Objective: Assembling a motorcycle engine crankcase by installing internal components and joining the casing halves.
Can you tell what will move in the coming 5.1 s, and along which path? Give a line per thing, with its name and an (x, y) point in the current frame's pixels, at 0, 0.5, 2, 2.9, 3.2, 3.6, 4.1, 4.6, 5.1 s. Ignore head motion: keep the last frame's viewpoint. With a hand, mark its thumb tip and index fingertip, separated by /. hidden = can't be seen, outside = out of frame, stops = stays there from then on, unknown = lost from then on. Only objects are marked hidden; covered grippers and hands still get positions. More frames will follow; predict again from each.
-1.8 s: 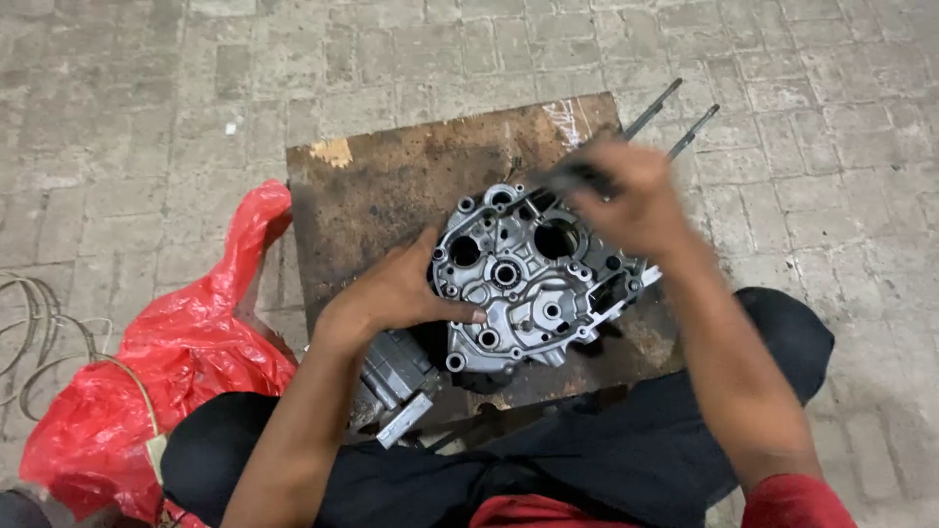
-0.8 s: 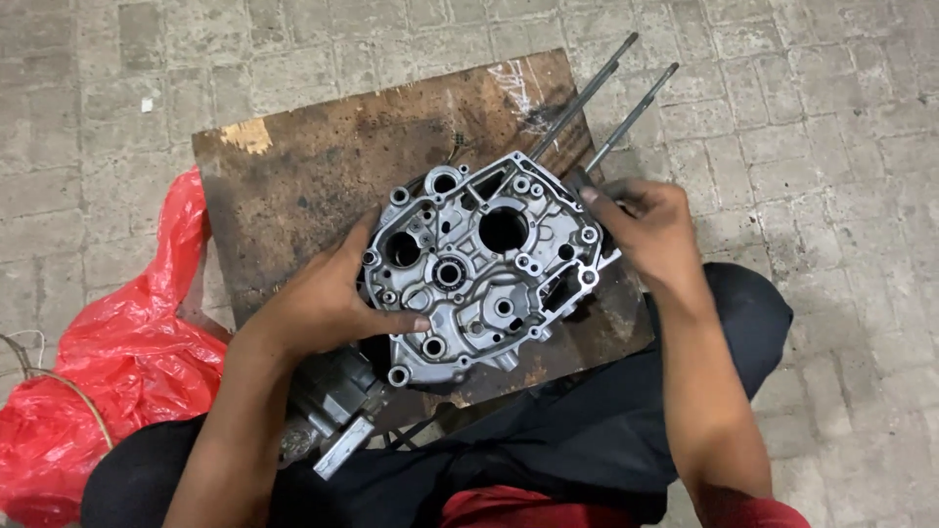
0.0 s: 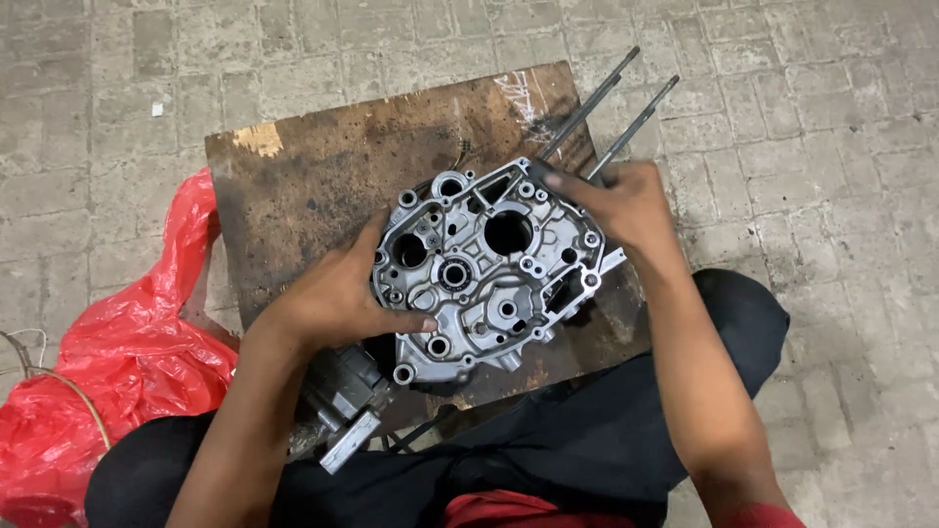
dark gray folded sandpaper: (555, 176) (540, 161) (593, 86) (562, 128) (561, 122) (557, 121) (541, 152) (569, 112) (546, 143)
right hand: (557, 181)/(611, 213) (537, 163)/(582, 174) (552, 120)/(588, 110) (543, 162)/(534, 139) (557, 128)/(556, 134) (541, 134)/(546, 136) (533, 176)/(535, 160) (570, 138)/(562, 119) (539, 169)/(536, 157)

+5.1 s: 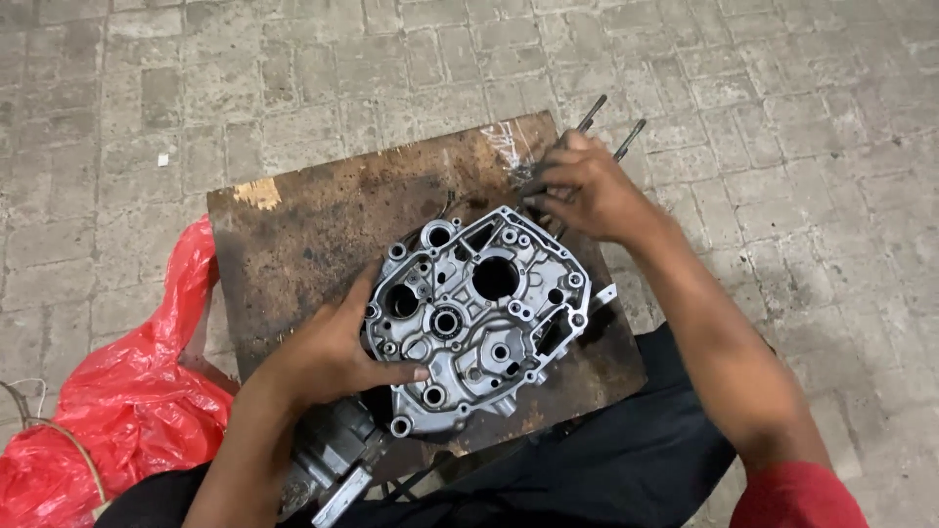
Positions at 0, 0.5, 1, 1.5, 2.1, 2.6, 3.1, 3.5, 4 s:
dark gray folded sandpaper: (537, 185) (555, 163) (539, 177) (546, 163) (542, 179) (632, 173) (619, 263) (595, 294) (594, 297)
left hand: (422, 386)/(381, 254) (424, 387)/(387, 264) (427, 378)/(382, 242) (520, 230)/(508, 195) (533, 240)/(523, 196) (517, 243)/(512, 207) (519, 243)/(513, 203) (513, 243)/(508, 205) (512, 243)/(503, 208)
right hand: (532, 209)/(528, 198) (543, 176)/(547, 167) (528, 182)/(530, 174) (546, 171)/(545, 167) (541, 203)/(537, 190) (611, 172)/(611, 158) (610, 258)/(610, 244) (583, 290)/(588, 287) (580, 296)/(583, 295)

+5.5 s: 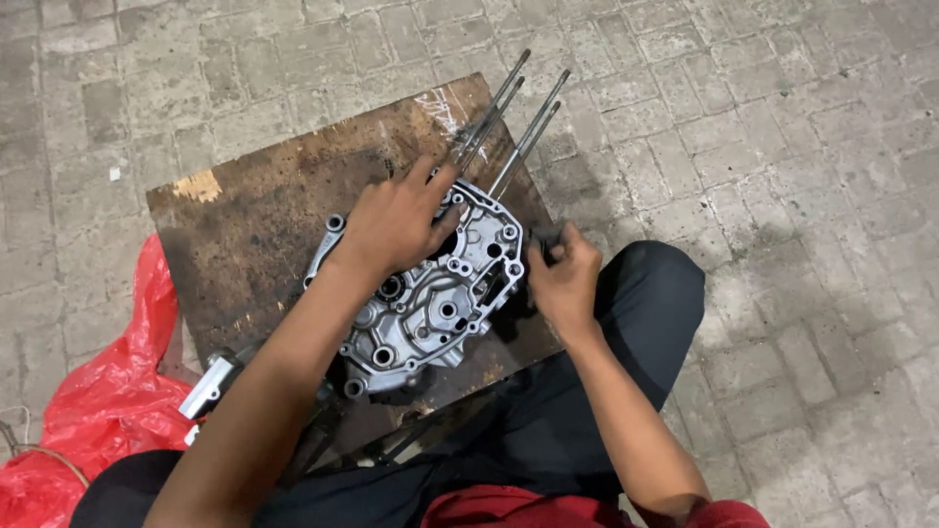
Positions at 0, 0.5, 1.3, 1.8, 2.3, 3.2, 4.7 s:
dark gray folded sandpaper: (543, 245) (545, 267) (532, 291) (538, 295) (518, 322) (507, 336) (514, 316)
left hand: (459, 209)/(451, 176) (456, 207)/(448, 177) (455, 205)/(445, 171) (458, 207)/(448, 169) (447, 222)/(443, 170) (469, 349)/(478, 324) (462, 366)/(482, 334)
right hand: (524, 240)/(534, 244) (529, 262)/(538, 265) (518, 282)/(518, 286) (526, 286)/(524, 290) (514, 309)/(514, 303) (495, 340)/(492, 336) (502, 325)/(504, 321)

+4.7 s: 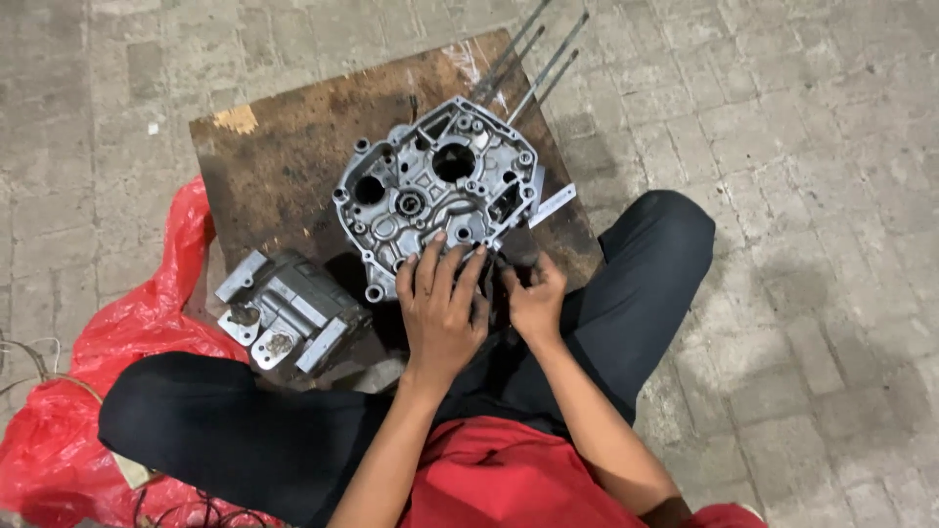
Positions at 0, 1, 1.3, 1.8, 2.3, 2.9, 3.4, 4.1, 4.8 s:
dark gray folded sandpaper: (518, 257) (503, 298) (501, 304) (514, 281) (514, 264) (515, 266) (515, 259) stops
left hand: (466, 283)/(488, 245) (485, 311)/(489, 304) (475, 305)/(480, 301) (482, 289)/(481, 300) (488, 290)/(477, 294) (483, 292)/(490, 268) (488, 296)/(491, 263) (493, 303)/(489, 265) (494, 303)/(489, 264)
right hand: (506, 266)/(508, 262) (505, 305)/(499, 293) (507, 305)/(501, 301) (508, 288)/(502, 287) (505, 260)/(508, 265) (506, 270)/(510, 278) (508, 261)/(508, 266) (504, 257)/(503, 262) (502, 258)/(498, 260)

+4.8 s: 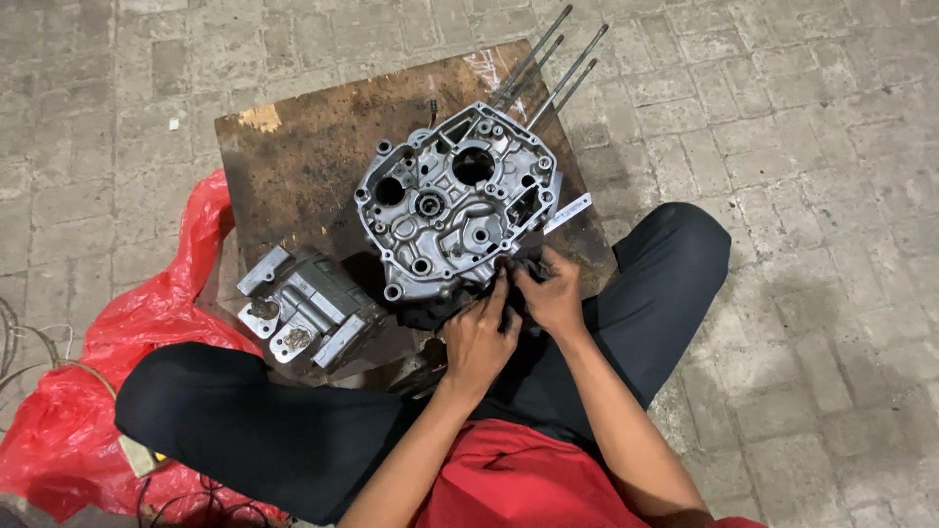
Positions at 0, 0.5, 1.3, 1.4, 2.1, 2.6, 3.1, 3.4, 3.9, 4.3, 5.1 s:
silver engine crankcase with long studs: (456, 201) (456, 201) (456, 201) (456, 201) (466, 202) (460, 180) stops
dark gray folded sandpaper: (530, 265) (532, 270) (527, 274) (526, 271) (543, 255) (568, 220) (530, 251) (531, 251) (530, 253) (528, 252) (545, 256)
left hand: (509, 311)/(505, 272) (506, 311)/(504, 271) (508, 314)/(502, 275) (511, 315)/(504, 276) (471, 288)/(475, 255) (502, 249)/(492, 235) (497, 251)/(502, 227) (493, 249)/(503, 223) (511, 335)/(531, 327) (504, 310)/(519, 290) (507, 317)/(520, 291)
right hand: (518, 266)/(514, 268) (525, 266)/(523, 272) (521, 277)/(518, 275) (520, 277)/(517, 274) (536, 248)/(559, 241) (568, 213)/(566, 210) (517, 253)/(527, 247) (517, 251)/(523, 253) (513, 251)/(524, 248) (519, 253)/(524, 253) (534, 254)/(540, 256)

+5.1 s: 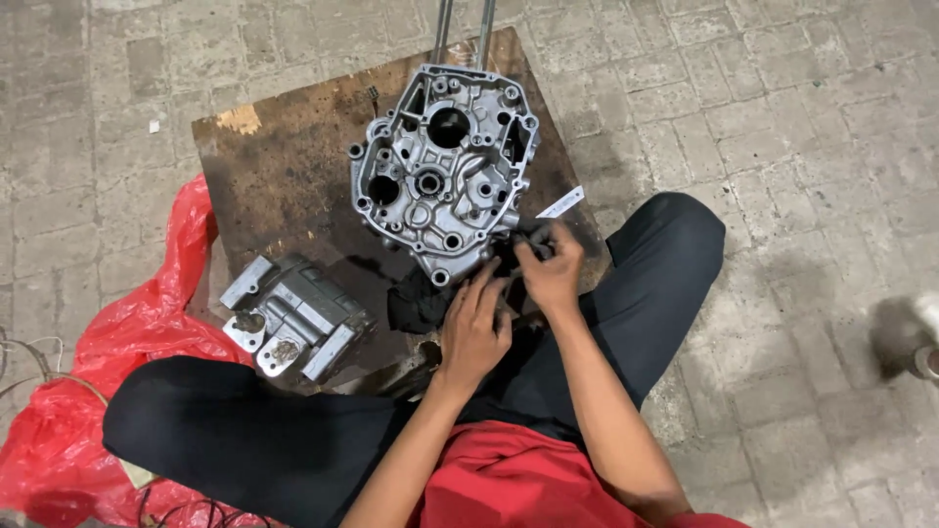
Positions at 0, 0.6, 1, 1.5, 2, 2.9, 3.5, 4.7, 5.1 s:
dark gray folded sandpaper: (534, 243) (535, 240) (526, 274) (518, 277) (525, 286) (523, 291) (520, 282) (530, 240) (530, 243)
left hand: (498, 306)/(509, 279) (514, 304)/(519, 267) (515, 295)/(495, 266) (490, 288)/(492, 281) (513, 293)/(518, 290) (516, 291)/(518, 291) (500, 282)/(514, 285) (509, 289)/(508, 283) (511, 290)/(509, 286)
right hand: (522, 241)/(528, 244) (529, 243)/(526, 246) (526, 278)/(524, 269) (538, 277)/(540, 273) (534, 292)/(538, 287) (528, 282)/(526, 289) (524, 280)/(519, 275) (521, 231)/(515, 231) (525, 229)/(514, 231)

